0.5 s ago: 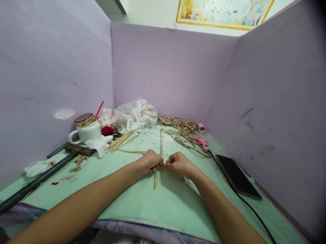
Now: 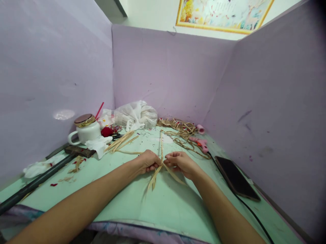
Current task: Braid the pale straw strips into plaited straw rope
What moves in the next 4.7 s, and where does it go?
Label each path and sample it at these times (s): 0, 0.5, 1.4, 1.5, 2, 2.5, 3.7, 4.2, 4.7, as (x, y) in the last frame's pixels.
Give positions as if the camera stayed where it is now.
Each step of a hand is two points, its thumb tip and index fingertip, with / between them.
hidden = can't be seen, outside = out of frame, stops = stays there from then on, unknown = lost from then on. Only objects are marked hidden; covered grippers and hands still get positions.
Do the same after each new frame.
pale straw strip: (130, 152) (130, 152) (130, 152) (130, 152) (130, 152) (130, 152) (122, 146) (183, 169) (183, 159)
right hand: (164, 159)/(166, 160) (163, 166)/(165, 166) (161, 165)/(162, 166) (162, 167)/(162, 167) (163, 174)/(164, 177) (163, 169)/(167, 171) (137, 147)/(137, 148) (186, 170)/(186, 171) (187, 144)/(187, 147)

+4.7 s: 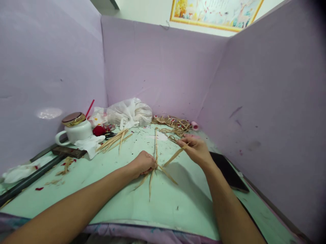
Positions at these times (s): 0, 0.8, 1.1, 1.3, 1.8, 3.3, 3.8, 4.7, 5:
pale straw strip: (175, 156) (179, 182) (170, 172) (169, 172) hidden (170, 179) (167, 183) (153, 192) (148, 193)
left hand: (156, 168)/(154, 168) (156, 167)/(153, 167) (156, 167)/(154, 167) (156, 166)/(155, 167) (157, 167)/(155, 167) (154, 162)/(157, 161) (156, 167)/(155, 167) (158, 166)/(157, 167) (159, 165)/(155, 164)
right hand: (180, 141)/(180, 144) (168, 167)/(169, 168) (165, 165)/(160, 163) (162, 167)/(158, 167) (155, 167)/(159, 167) (157, 164)/(160, 166) (159, 167)/(159, 168) (158, 165)/(162, 164) (158, 166)/(162, 163)

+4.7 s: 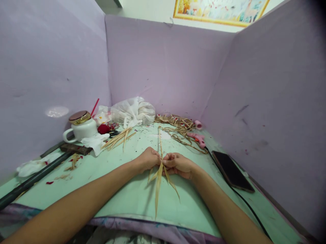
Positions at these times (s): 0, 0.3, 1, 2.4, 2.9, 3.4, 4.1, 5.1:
pale straw strip: (157, 188) (152, 190) (141, 186) (138, 189) hidden hidden (141, 178) (140, 177)
right hand: (162, 163)/(165, 161) (161, 164)/(166, 161) (161, 162)/(165, 166) (164, 166)/(164, 165) (163, 169)/(163, 168) (163, 172)/(164, 174) (163, 167)/(167, 167) (162, 165)/(164, 164)

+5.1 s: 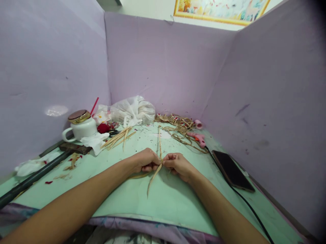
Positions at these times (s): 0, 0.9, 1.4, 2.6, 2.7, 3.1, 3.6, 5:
pale straw strip: (140, 176) (145, 192) (145, 195) (133, 187) (132, 181) hidden hidden hidden
pale straw strip: (125, 138) (125, 138) (125, 138) (125, 138) (125, 138) (125, 138) (125, 138) (115, 138)
left hand: (161, 164)/(157, 166) (149, 182)/(148, 181) (149, 184)/(149, 182) (159, 165)/(159, 166) stops
right hand: (162, 164)/(165, 164) (162, 165)/(162, 165) (161, 166)/(162, 166) (160, 166)/(162, 166) (160, 168)/(162, 167) (162, 166)/(164, 166) (162, 168)/(162, 168) (129, 146)/(129, 147)

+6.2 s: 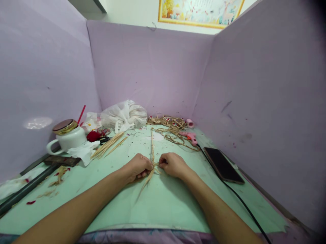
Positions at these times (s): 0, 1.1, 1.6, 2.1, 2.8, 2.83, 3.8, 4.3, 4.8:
left hand: (153, 169)/(151, 170) (153, 168)/(151, 170) (151, 173)/(148, 175) (156, 180)/(155, 182) (152, 170)/(150, 172) (152, 170)/(150, 172) (153, 169)/(153, 172) (155, 169)/(152, 171) (152, 170)/(152, 174)
right hand: (162, 166)/(160, 166) (155, 167)/(158, 172) (155, 170)/(156, 172) (155, 169)/(154, 170) (155, 169)/(155, 174) (155, 169)/(155, 174) (152, 169)/(156, 168) (155, 170)/(159, 168) (155, 168)/(159, 169)

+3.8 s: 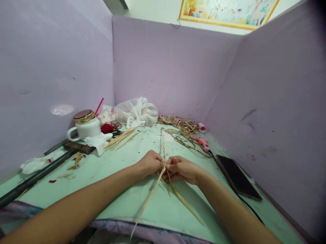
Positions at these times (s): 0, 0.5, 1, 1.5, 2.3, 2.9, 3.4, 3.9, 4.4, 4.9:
left hand: (165, 168)/(164, 171) (166, 169)/(163, 170) (163, 169)/(162, 173) (168, 184)/(169, 180) (165, 170)/(165, 171) (164, 171)/(164, 172) (166, 173)/(164, 174) (166, 169)/(165, 169) (160, 173)/(160, 176) (169, 180)/(165, 184)
right hand: (163, 168)/(168, 168) (166, 169)/(170, 168) (166, 168)/(170, 169) (166, 168)/(170, 169) (166, 169)/(168, 168) (168, 171)/(168, 172) (169, 180)/(167, 185) (167, 167)/(168, 169) (166, 171)/(171, 173) (167, 172)/(169, 172)

